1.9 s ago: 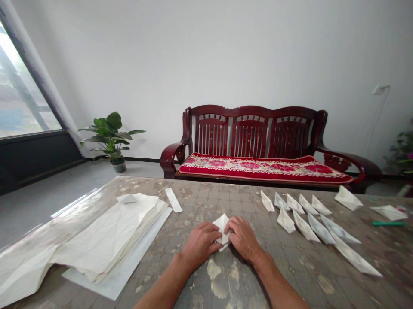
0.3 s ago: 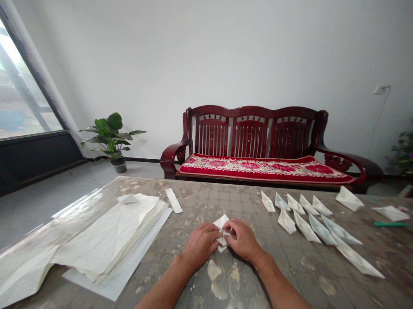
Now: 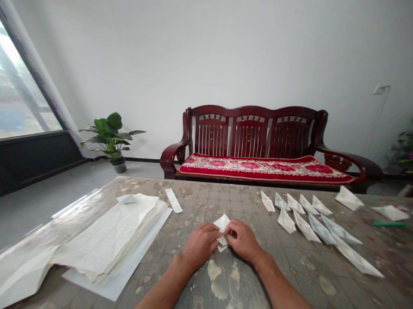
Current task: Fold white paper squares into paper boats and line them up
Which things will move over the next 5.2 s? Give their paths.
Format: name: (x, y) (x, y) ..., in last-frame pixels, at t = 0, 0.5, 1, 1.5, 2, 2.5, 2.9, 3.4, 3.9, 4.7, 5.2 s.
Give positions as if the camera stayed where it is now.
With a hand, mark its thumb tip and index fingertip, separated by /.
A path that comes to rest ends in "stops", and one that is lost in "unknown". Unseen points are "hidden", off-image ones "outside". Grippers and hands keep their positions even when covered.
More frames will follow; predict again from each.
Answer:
left hand: (217, 240)/(225, 239) (216, 240)/(224, 238) (216, 238)/(224, 238) (216, 239)/(224, 237) (216, 238)/(224, 238) (215, 240)/(225, 238) (215, 239)/(225, 238) (216, 239)/(224, 239) (218, 245)/(227, 244) (224, 251)/(225, 242) (223, 250)/(221, 247)
right hand: (230, 235)/(227, 238) (231, 234)/(227, 235) (234, 236)/(227, 236) (234, 236)/(226, 236) (230, 237)/(226, 236) (233, 236)/(229, 237) (230, 236)/(227, 238) (233, 239)/(230, 238) (234, 237)/(230, 236) (230, 232)/(227, 233) (234, 225)/(234, 225)

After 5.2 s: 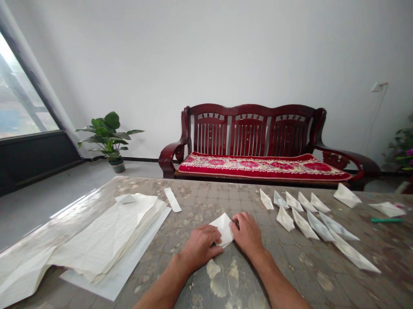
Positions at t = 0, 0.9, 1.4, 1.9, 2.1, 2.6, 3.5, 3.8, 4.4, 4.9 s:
white folded paper boat: (223, 229) (218, 227) (215, 227) (217, 225) (217, 224) (216, 223) (216, 219) (217, 220) (214, 223) (210, 229)
left hand: (222, 248)/(220, 246) (219, 241)/(218, 224) (211, 219)/(208, 210) (210, 221)/(205, 209) (209, 221)/(204, 208) (210, 221)/(205, 208) (207, 215)/(207, 212) (211, 217)/(211, 214) (213, 222)/(208, 213) (206, 223)/(202, 209)
right hand: (233, 223)/(233, 224) (226, 227)/(217, 222) (228, 223)/(226, 208) (227, 226)/(225, 210) (229, 223)/(226, 209) (230, 224)/(226, 210) (226, 223)/(221, 221) (228, 220)/(224, 222) (225, 224)/(222, 229) (217, 243)/(212, 218)

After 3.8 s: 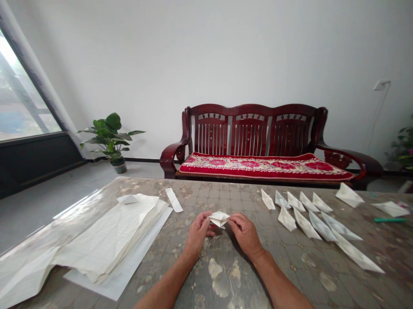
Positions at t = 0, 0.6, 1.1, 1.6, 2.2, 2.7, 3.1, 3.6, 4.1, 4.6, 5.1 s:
white folded paper boat: (219, 220) (215, 223) (212, 230) (220, 232) (222, 231) (224, 225) (227, 218) (222, 220) (221, 222) (220, 222) (216, 217)
left hand: (212, 217)/(212, 215) (215, 222)/(209, 213) (208, 223)/(204, 209) (213, 222)/(214, 218) (214, 227)/(220, 220) (223, 237)/(221, 215) (213, 223)/(215, 224) (206, 222)/(207, 218) (211, 226)/(204, 210) (215, 221)/(215, 223) (210, 216)/(208, 227)
right hand: (229, 220)/(225, 222) (226, 224)/(224, 229) (218, 243)/(213, 218) (231, 224)/(224, 217) (235, 217)/(233, 209) (240, 218)/(234, 214) (238, 219)/(235, 211) (229, 225)/(228, 217) (228, 222)/(228, 224) (226, 221)/(226, 222) (240, 213)/(236, 210)

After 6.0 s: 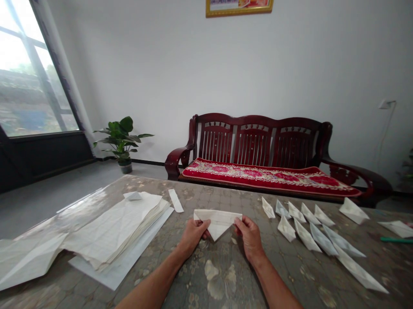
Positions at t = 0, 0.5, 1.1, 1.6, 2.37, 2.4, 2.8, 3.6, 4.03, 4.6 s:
white folded paper boat: (217, 221) (214, 219) (216, 222) (213, 224) (207, 228) (207, 228) (205, 227) (211, 244) (209, 239) (210, 238)
left hand: (212, 219)/(210, 230) (210, 217)/(207, 230) (212, 219)/(210, 229) (206, 223)/(198, 207) (216, 226)/(217, 230) (216, 226)/(217, 230) (216, 227)/(218, 231) (216, 225)/(219, 221) (215, 225)/(215, 227) (215, 224)/(215, 226)
right hand: (235, 218)/(235, 222) (237, 217)/(235, 221) (235, 219)/(232, 215) (232, 221)/(230, 218) (223, 228)/(221, 223) (223, 228)/(221, 223) (219, 229)/(219, 228) (222, 228)/(220, 229) (226, 224)/(225, 220) (224, 226)/(221, 224)

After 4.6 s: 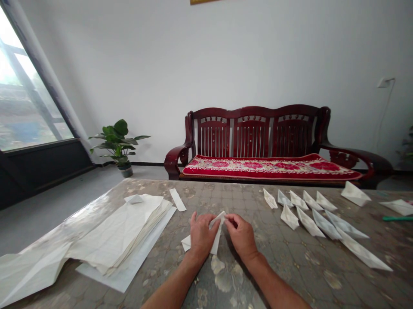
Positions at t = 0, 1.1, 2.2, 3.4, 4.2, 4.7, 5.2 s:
white folded paper boat: (214, 233) (216, 238) (220, 219) (217, 214) stops
left hand: (218, 219)/(218, 222) (224, 224)/(223, 224) (203, 211)/(202, 202) (202, 209)/(197, 211) (207, 210)/(207, 207) unknown
right hand: (227, 220)/(223, 219) (226, 220)/(224, 224) (238, 213)/(237, 217) (237, 214)/(237, 216) (235, 214)/(235, 216) (235, 215)/(234, 217) (233, 217)/(234, 221)

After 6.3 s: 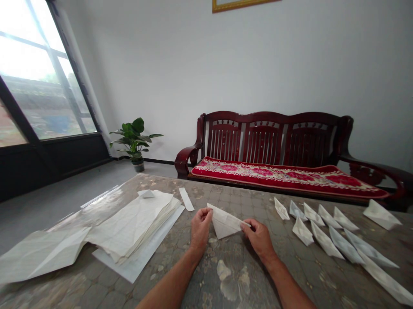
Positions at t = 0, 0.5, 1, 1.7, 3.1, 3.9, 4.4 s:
white folded paper boat: (225, 222) (224, 223) (226, 225) (227, 225) (235, 225) (239, 223) (235, 219)
left hand: (213, 211)/(212, 212) (212, 211)/(206, 208) (215, 213)/(212, 221) (213, 211)/(211, 221) (227, 228)/(226, 234) (227, 233)/(230, 239) (227, 233)/(228, 238)
right hand: (242, 223)/(241, 228) (242, 223)/(242, 227) (246, 220)/(243, 224) (246, 219)/(242, 223) (250, 215)/(256, 208) (248, 215)/(249, 211) (243, 218)/(238, 214)

